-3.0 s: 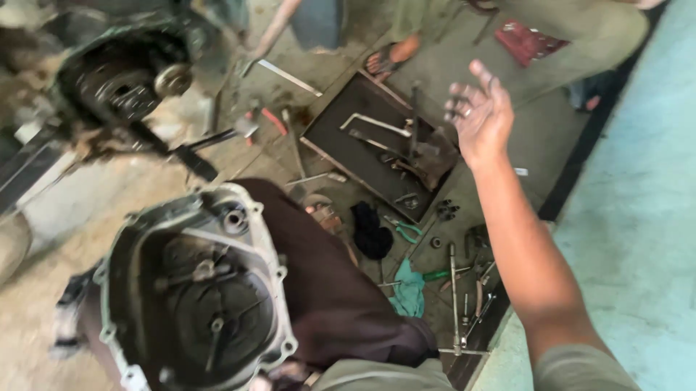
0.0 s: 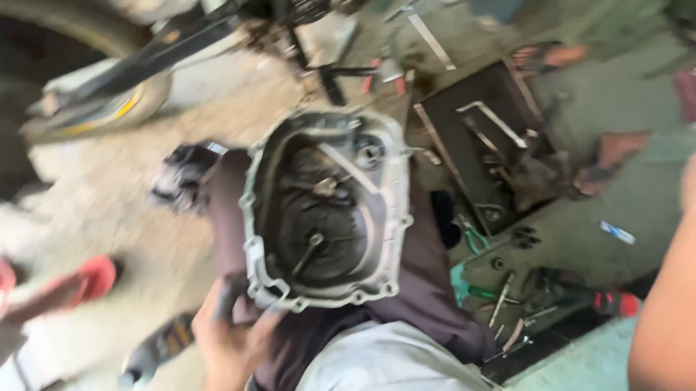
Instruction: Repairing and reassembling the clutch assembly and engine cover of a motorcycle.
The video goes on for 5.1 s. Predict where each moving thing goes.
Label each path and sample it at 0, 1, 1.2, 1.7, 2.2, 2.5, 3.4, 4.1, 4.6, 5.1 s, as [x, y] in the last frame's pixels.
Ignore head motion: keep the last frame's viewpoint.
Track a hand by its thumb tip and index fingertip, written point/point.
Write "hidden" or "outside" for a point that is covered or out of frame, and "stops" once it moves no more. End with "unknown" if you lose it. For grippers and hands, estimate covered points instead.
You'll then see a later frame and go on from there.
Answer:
grey metal clutch cover: [326, 209] [327, 200] [326, 200] [333, 203] [334, 196] [342, 196] [338, 198] [398, 240] [324, 223] [324, 220]
teal cloth rag: [460, 286] hidden hidden hidden hidden hidden hidden hidden [436, 292] [441, 282]
left hand: [280, 304]/[251, 277] [292, 292]/[247, 243] [291, 292]/[247, 243] [292, 292]/[253, 247] [300, 287]/[257, 247] [318, 291]/[266, 250] [335, 295]/[276, 262] [346, 271]/[295, 207] [372, 251]/[364, 201] [364, 248]/[355, 204]
right hand: [656, 168]/[647, 151] [407, 308]/[407, 229] [402, 317]/[395, 250] [427, 241]/[410, 181] [421, 330]/[392, 281] [394, 334]/[399, 273] [450, 300]/[450, 263] [476, 323]/[536, 219] [428, 292]/[451, 277] [450, 277]/[459, 278]

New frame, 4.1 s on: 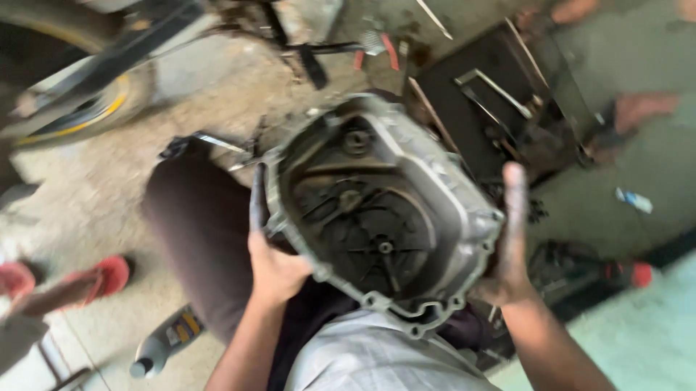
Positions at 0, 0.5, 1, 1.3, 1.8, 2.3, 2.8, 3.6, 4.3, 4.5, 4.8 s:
grey metal clutch cover: [378, 213] [308, 204] [309, 200] [349, 212] [381, 202] [341, 303] [326, 99] [283, 19] outside outside outside
teal cloth rag: hidden [447, 251] [449, 241] [469, 245] hidden hidden hidden hidden hidden hidden hidden
left hand: [330, 250]/[271, 190] [362, 226]/[349, 177] [354, 225]/[341, 180] [306, 243]/[282, 195] [302, 324]/[240, 219] [251, 340]/[150, 346] [219, 149]/[137, 91] [244, 83]/[212, 40] [237, 59]/[203, 25] [235, 43]/[207, 16] [230, 31]/outside
right hand: [464, 288]/[520, 175] [429, 259]/[451, 243] [451, 242]/[460, 242] [467, 235]/[483, 214] [462, 283]/[453, 249] [447, 369]/[425, 241] [427, 138]/[427, 108] [314, 10]/outside outside outside outside

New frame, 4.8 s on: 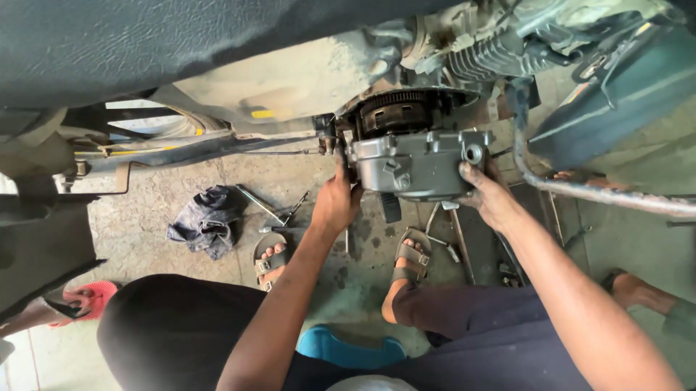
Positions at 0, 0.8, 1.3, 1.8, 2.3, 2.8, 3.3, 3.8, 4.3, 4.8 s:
grey metal clutch cover: [420, 164] [411, 151] [408, 150] [411, 145] [413, 145] [414, 147] [411, 145] [421, 161] [424, 160] [415, 149]
right hand: [466, 167]/[464, 151] [463, 150]/[452, 147] [462, 150]/[467, 135] [467, 150]/[455, 147] [469, 152]/[465, 148] [474, 149]/[462, 146] [474, 146]/[456, 145] [485, 159]/[476, 159] [495, 147]/[484, 149] [485, 144]/[472, 148]

